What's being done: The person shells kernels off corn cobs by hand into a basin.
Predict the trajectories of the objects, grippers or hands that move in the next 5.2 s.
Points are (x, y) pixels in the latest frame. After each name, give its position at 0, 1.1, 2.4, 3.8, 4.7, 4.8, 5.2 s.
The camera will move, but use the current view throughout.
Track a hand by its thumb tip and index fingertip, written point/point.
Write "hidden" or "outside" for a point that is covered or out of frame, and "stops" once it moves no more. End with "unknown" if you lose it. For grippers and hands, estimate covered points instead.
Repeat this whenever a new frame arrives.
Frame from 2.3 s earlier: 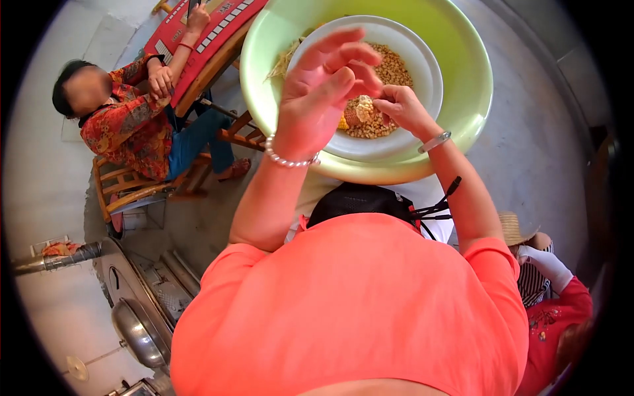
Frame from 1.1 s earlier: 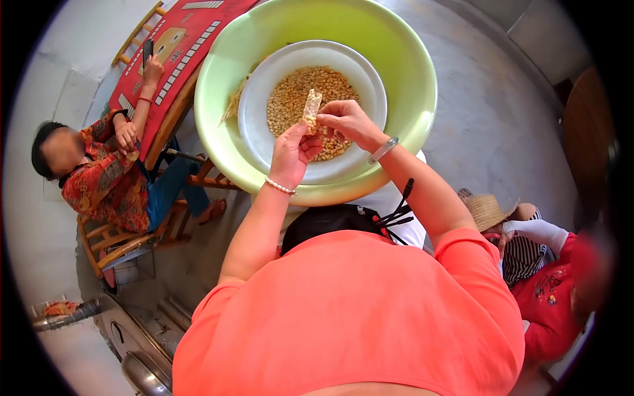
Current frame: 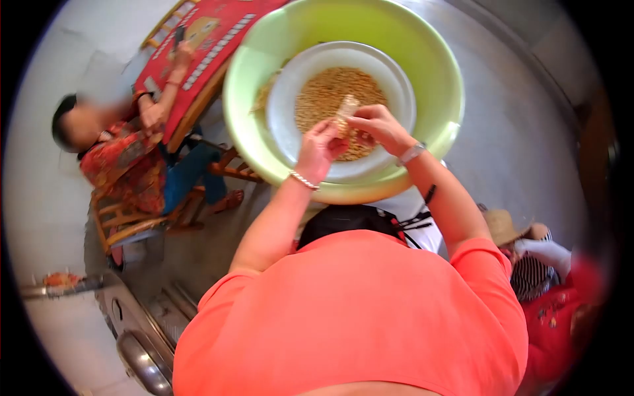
right hand: (349, 119)/(353, 129) (352, 123)/(360, 132) (352, 123)/(356, 127) (350, 126)/(351, 130) (348, 128)/(354, 135) (348, 129)/(355, 136) (355, 130)/(349, 131)

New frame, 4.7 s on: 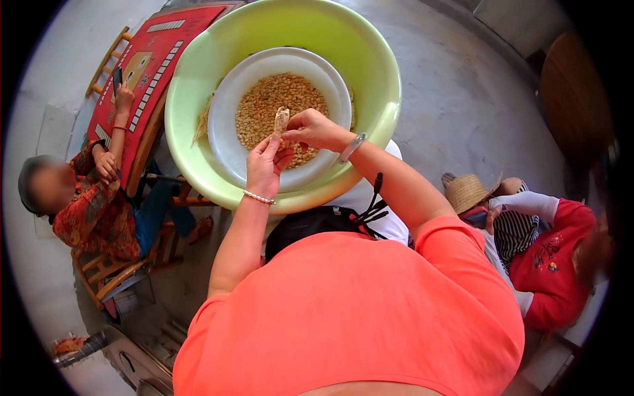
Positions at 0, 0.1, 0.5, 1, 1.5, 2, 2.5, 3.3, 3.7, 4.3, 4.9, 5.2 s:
left hand: (273, 136)/(280, 137) (275, 137)/(281, 138) (266, 131)/(278, 137) (264, 136)/(277, 139) (272, 141)/(281, 142) (276, 141)/(284, 141) (275, 140)/(284, 140) (281, 143)/(283, 134) (283, 143)/(288, 139) (281, 139)/(283, 134) (289, 147)/(288, 138) (292, 146)/(290, 137)

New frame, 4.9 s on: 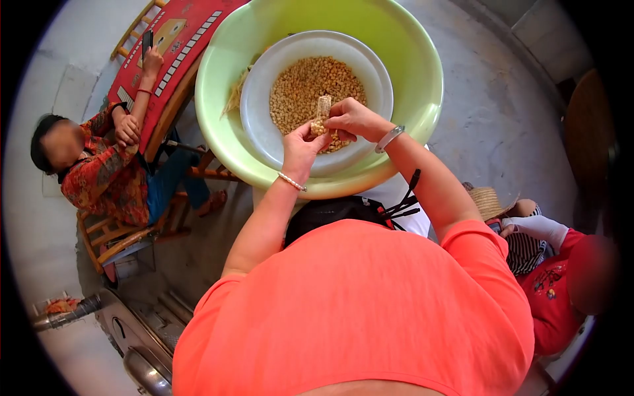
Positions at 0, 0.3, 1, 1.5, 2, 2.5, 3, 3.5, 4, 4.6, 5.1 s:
partly shelled corn cob: (322, 115) (322, 116) (320, 109) (321, 114) (324, 108) (325, 107) (328, 112) (332, 113) (321, 110) (311, 113) (309, 122)
left hand: (328, 131)/(327, 122) (330, 131)/(329, 122) (319, 119)/(324, 118) (321, 119)/(324, 117) (321, 114)/(328, 116) (317, 115)/(326, 113) (319, 120)/(325, 115) (326, 119)/(327, 113) (316, 117)/(319, 113) (307, 119)/(311, 125) (316, 125)/(315, 137)
right hand: (326, 124)/(334, 131) (331, 126)/(334, 130) (322, 121)/(332, 126) (326, 124)/(329, 123) (324, 121)/(330, 121) (324, 117)/(330, 120) (328, 126)/(329, 128) (330, 122)/(336, 128) (332, 125)/(327, 123) (317, 129)/(314, 125) (320, 138)/(316, 134)

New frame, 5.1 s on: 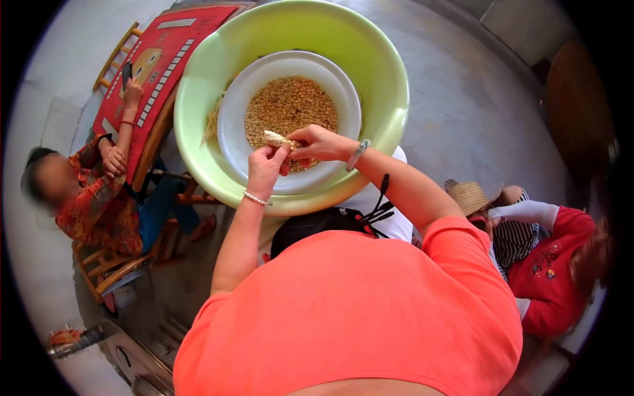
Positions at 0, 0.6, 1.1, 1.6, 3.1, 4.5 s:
right hand: (291, 156)/(287, 152) (292, 156)/(290, 154) (293, 158)/(290, 155) (293, 152)/(295, 139) (288, 154)/(288, 148) (287, 152)/(285, 151)

